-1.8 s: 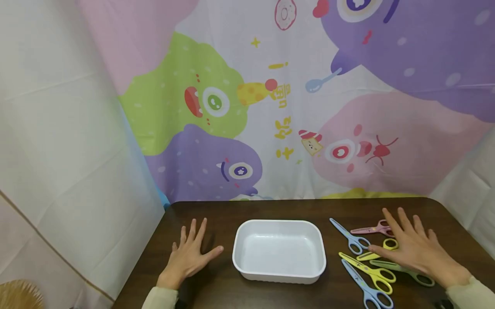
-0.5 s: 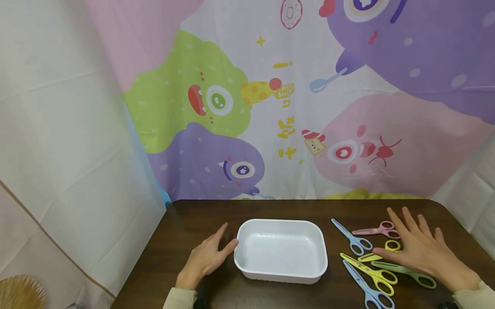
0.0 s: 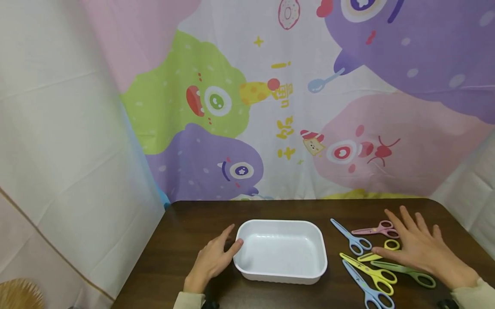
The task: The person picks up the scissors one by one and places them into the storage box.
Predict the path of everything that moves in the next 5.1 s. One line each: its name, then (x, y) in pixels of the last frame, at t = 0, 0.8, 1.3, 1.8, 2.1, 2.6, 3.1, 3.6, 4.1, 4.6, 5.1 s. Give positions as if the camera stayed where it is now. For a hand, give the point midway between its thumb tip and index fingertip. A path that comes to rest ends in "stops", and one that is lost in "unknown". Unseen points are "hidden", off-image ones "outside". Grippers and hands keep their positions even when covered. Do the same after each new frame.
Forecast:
left hand: (236, 228) (236, 226) (239, 235) (237, 243) stops

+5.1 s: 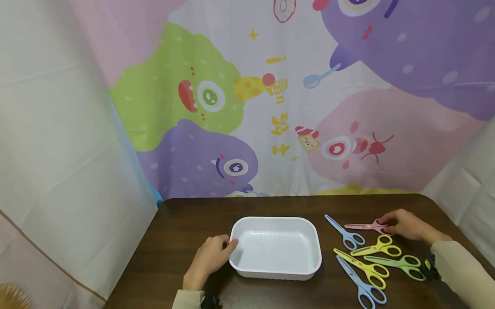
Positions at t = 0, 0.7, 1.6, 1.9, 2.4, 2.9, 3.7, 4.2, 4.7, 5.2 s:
pink scissors: (370, 227) (373, 226) (377, 223) (376, 222) (372, 220) (368, 219) (353, 214) (343, 211) (333, 213) (323, 213)
right hand: (372, 223) (375, 224) (377, 223) (377, 222) (373, 220) (367, 217) (354, 213) (345, 209) (335, 209) (326, 209)

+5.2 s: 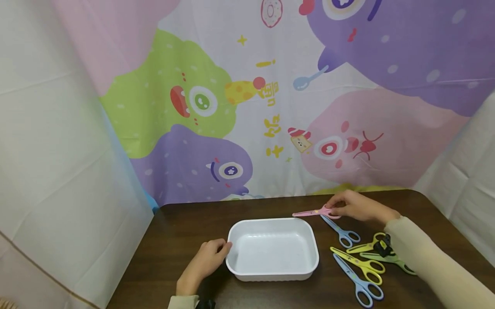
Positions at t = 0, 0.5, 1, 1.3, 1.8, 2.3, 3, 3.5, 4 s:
pink scissors: (318, 212) (305, 211) (295, 214) (287, 214) (281, 220) (274, 227) (266, 233) (262, 235) (258, 237)
right hand: (321, 208) (310, 207) (300, 210) (293, 209) (287, 214) (280, 220) (272, 224) (268, 225) (263, 227)

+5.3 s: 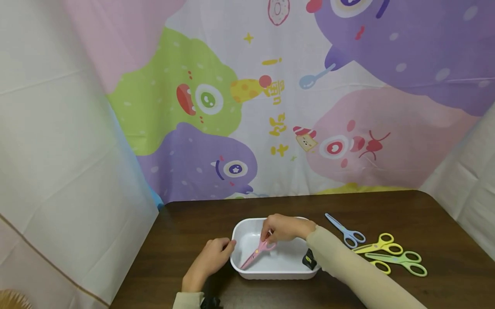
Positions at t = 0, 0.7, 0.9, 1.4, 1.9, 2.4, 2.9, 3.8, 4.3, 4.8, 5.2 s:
right hand: (262, 238) (265, 242) (266, 243) (265, 243) (263, 241) (259, 241) (261, 234) (276, 224) (283, 224) (294, 221) (303, 217)

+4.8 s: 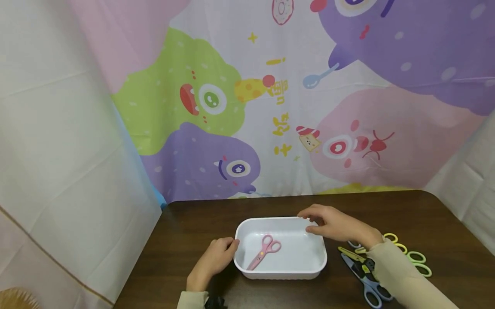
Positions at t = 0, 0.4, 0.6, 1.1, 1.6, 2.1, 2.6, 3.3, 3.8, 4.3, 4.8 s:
right hand: (297, 221) (306, 217) (312, 213) (330, 212) (342, 216) (348, 224) (348, 229) (345, 233) (348, 230) (350, 229) (349, 224)

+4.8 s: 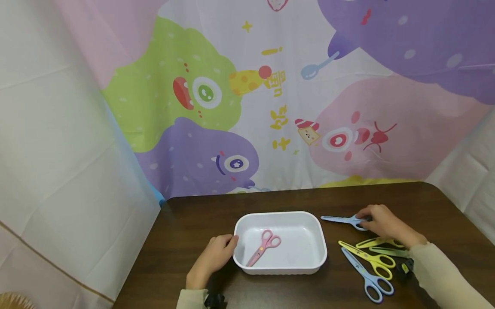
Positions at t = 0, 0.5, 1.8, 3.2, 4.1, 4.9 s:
light blue scissors: (348, 221) (352, 219) (327, 196) (293, 208) (276, 223) (270, 238)
right hand: (350, 218) (352, 215) (330, 192) (298, 200) (281, 214) (274, 227)

